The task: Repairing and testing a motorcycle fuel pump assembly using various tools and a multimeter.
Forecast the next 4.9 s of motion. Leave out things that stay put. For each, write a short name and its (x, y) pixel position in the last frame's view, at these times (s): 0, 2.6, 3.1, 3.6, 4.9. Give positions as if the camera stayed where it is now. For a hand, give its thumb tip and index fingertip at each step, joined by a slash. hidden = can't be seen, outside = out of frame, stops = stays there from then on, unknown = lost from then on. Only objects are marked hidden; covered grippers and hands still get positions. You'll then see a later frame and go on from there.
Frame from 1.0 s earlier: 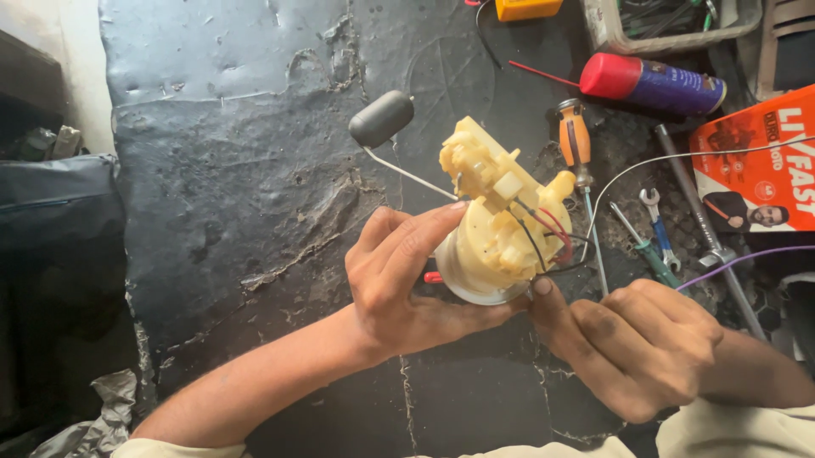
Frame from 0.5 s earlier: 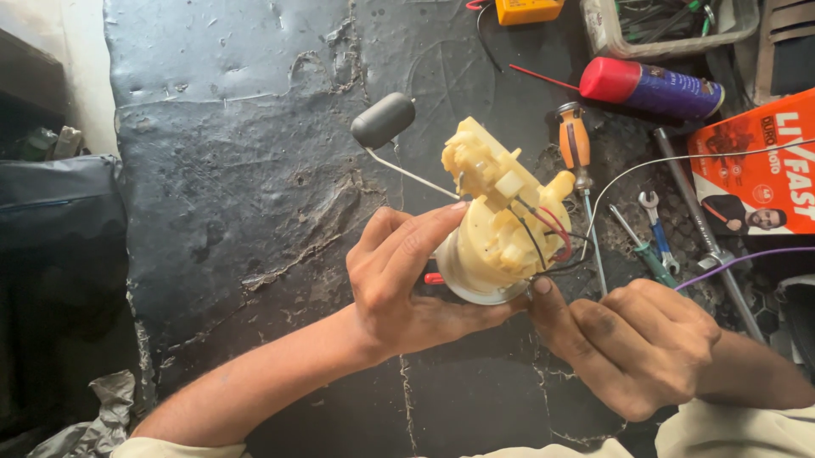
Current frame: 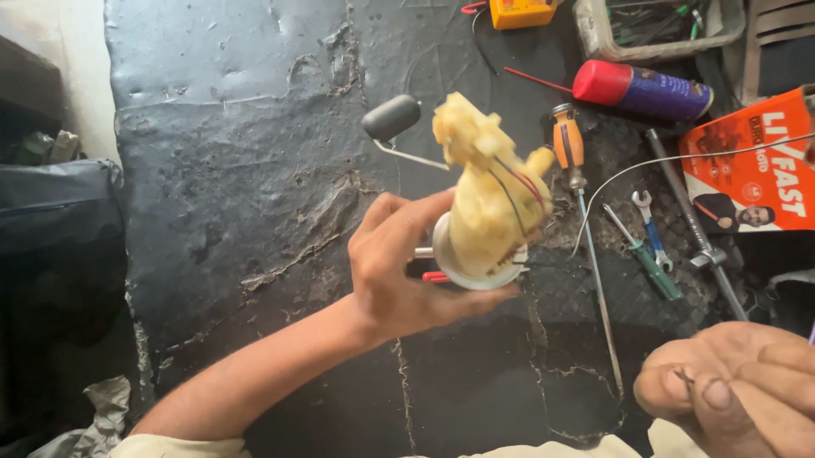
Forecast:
cream plastic fuel pump assembly: (490, 204) (407, 125) (424, 116) (429, 121) (454, 176)
yellow digital multimeter: (522, 13) hidden (516, 118) (416, 357) (431, 359)
red test probe with lead: hidden hidden (587, 124) (445, 345) (518, 385)
thin purple wire: (811, 333) (666, 183) stops
left hand: (503, 278)/(456, 193) (428, 195)/(390, 115) (438, 188)/(389, 101) (443, 191)/(398, 110) (398, 361)/(450, 293)

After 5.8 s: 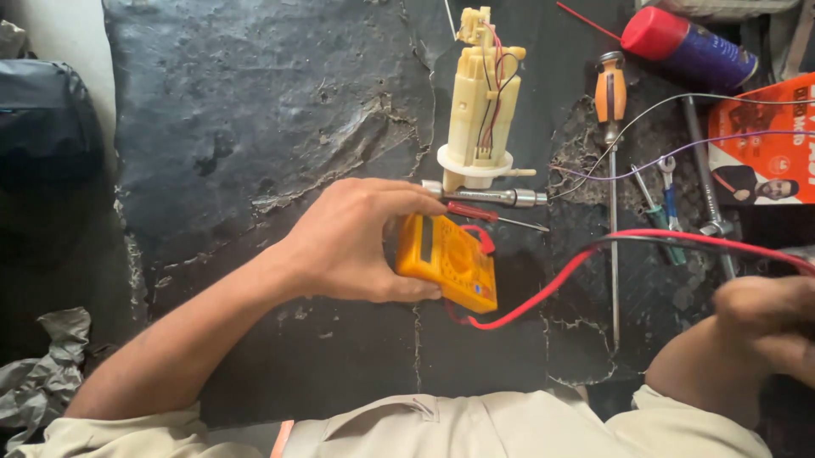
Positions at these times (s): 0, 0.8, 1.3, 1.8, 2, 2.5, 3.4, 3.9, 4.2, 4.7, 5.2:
yellow digital multimeter: (448, 260) (462, 291) (438, 292) (445, 289) (447, 282) (449, 272) stops
red test probe with lead: (489, 322) (450, 263) (390, 202) (441, 195) (444, 197) (430, 171) (435, 173) (435, 177) (432, 182) (432, 187) (434, 194)
black test probe with lead: hidden (523, 259) (479, 275) (442, 288) (433, 281) (417, 283) stops
left hand: (424, 296)/(438, 216) (473, 332)/(494, 271) (441, 207)/(463, 250) (409, 293)/(402, 244) (400, 301)/(423, 243) (399, 273)/(430, 214) (401, 271)/(418, 215) (399, 271)/(418, 213) (400, 274)/(420, 212) (403, 277)/(422, 212) (402, 278)/(426, 207)

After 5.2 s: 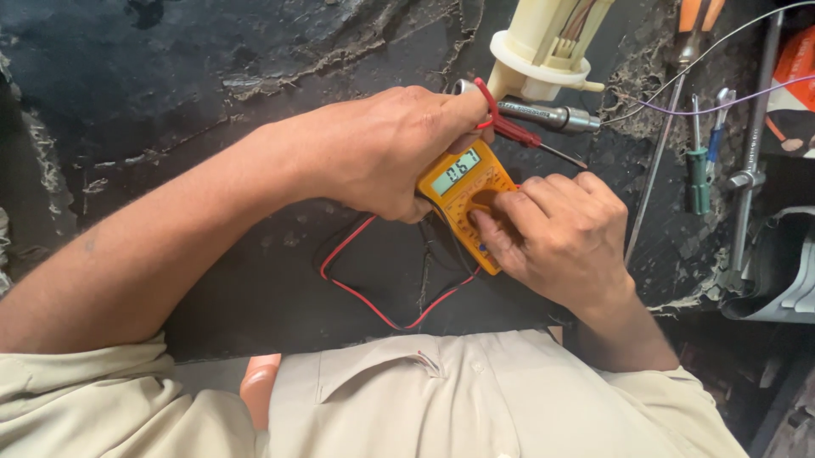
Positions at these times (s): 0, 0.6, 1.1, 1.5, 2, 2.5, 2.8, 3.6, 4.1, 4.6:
yellow digital multimeter: (472, 201) (472, 203) (481, 201) (500, 208) stops
red test probe with lead: (489, 102) (489, 111) (474, 112) (480, 42) (509, 104) (512, 124) (527, 114) (540, 188) (541, 188) (553, 182)
black test probe with lead: (439, 219) (438, 221) (440, 216) (444, 245) (450, 280) (455, 311) (492, 281) hidden hidden (482, 284)
left hand: (420, 206)/(477, 120) (421, 205)/(476, 131) (422, 213)/(491, 129) (488, 121)/(446, 153) (498, 144)/(485, 152) (483, 166)/(491, 161) (504, 139)/(457, 187) (513, 201)/(492, 212) (506, 203)/(472, 212) (519, 191)/(511, 188)
right hand: (479, 215)/(504, 210) (480, 215)/(506, 214) (582, 179)/(591, 175) (585, 173)/(588, 161) (495, 318)/(490, 304) (483, 324)/(496, 313) (570, 276)/(597, 277) (555, 194)/(569, 175) (691, 204)/(689, 197) (509, 305)/(512, 284)

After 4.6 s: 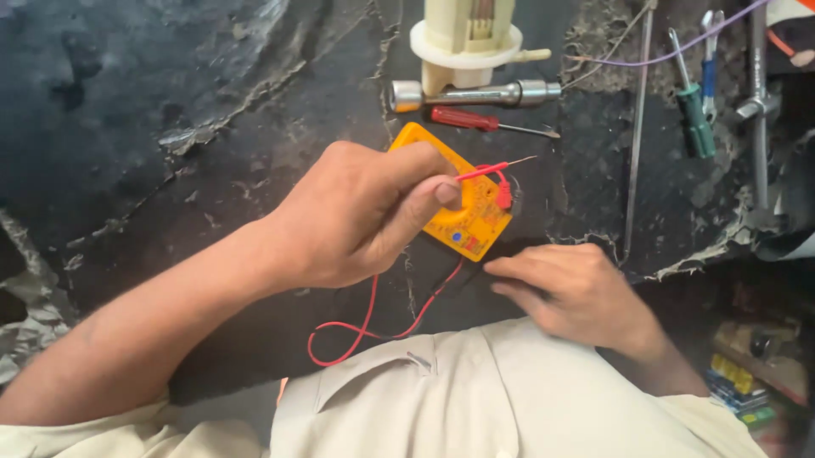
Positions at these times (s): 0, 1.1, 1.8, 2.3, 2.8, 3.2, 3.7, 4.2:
red test probe with lead: (484, 170) (479, 203) (426, 110) (549, 159) (545, 102) (546, 96) (515, 72) (482, 63)
black test probe with lead: (469, 277) (463, 287) (582, 259) (599, 69) (648, 132) (709, 129) (730, 86) (561, 65)
left hand: (448, 187)/(448, 184) (451, 253)/(471, 228) (379, 199)/(434, 159) (412, 138)/(461, 80) (498, 182)/(512, 155) (543, 161)/(541, 144) (462, 36)/outside (430, 43)/(434, 20)
right hand: (500, 293)/(497, 272) (488, 260)/(483, 245) (580, 231)/(585, 213) (609, 85)/(633, 67) (699, 152)/(734, 116) (742, 144)/(800, 115) (786, 88)/(788, 50) (570, 49)/(620, 23)

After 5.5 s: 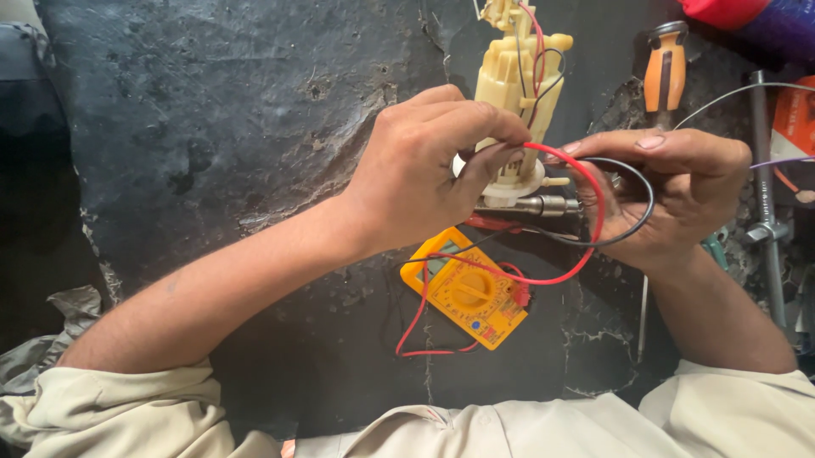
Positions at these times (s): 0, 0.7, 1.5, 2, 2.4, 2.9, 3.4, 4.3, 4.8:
black test probe with lead: (599, 160) (596, 161) (589, 164) (568, 185) (559, 193) (557, 189) (563, 186) (550, 198) (551, 200)
left hand: (506, 150)/(516, 137) (514, 159)/(525, 138) (510, 160)/(524, 142) (504, 163)/(516, 144) (505, 170)/(511, 151) stops
right hand: (571, 194)/(656, 149) (578, 167)/(658, 142) (573, 169)/(644, 142) (550, 183)/(617, 162) (540, 191)/(603, 169) (538, 181)/(590, 156) (545, 176)/(588, 149) (532, 177)/(573, 174) (531, 179)/(577, 178)

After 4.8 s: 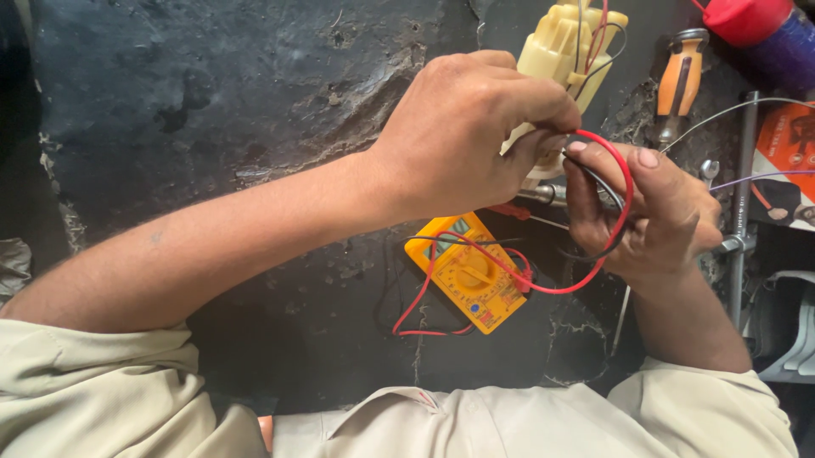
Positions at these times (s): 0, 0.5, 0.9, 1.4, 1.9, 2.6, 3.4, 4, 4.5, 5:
red test probe with lead: (596, 137) (596, 135) (596, 135) (599, 135) (597, 135) (608, 139) (580, 211) (522, 203) (473, 187) (554, 181)
black test probe with lead: (595, 176) (595, 175) (593, 175) (594, 176) (593, 176) (664, 194) (596, 258) (603, 223) (571, 209) (537, 171)
left hand: (552, 141)/(562, 123) (553, 138)/(562, 121) (550, 138)/(560, 122) (556, 140)/(564, 122) (557, 141)/(563, 120) (566, 142)/(566, 124) (549, 226)/(579, 195) (555, 142)/(543, 154) (526, 210)/(507, 192) (532, 228)/(513, 242)
right hand: (566, 155)/(641, 150) (570, 156)/(640, 150) (565, 155)/(637, 148) (568, 160)/(639, 147) (563, 158)/(637, 145) (625, 175)/(736, 157) (607, 303)/(590, 248) (690, 153)/(667, 156) (703, 242)/(683, 171) (686, 190)/(673, 153)

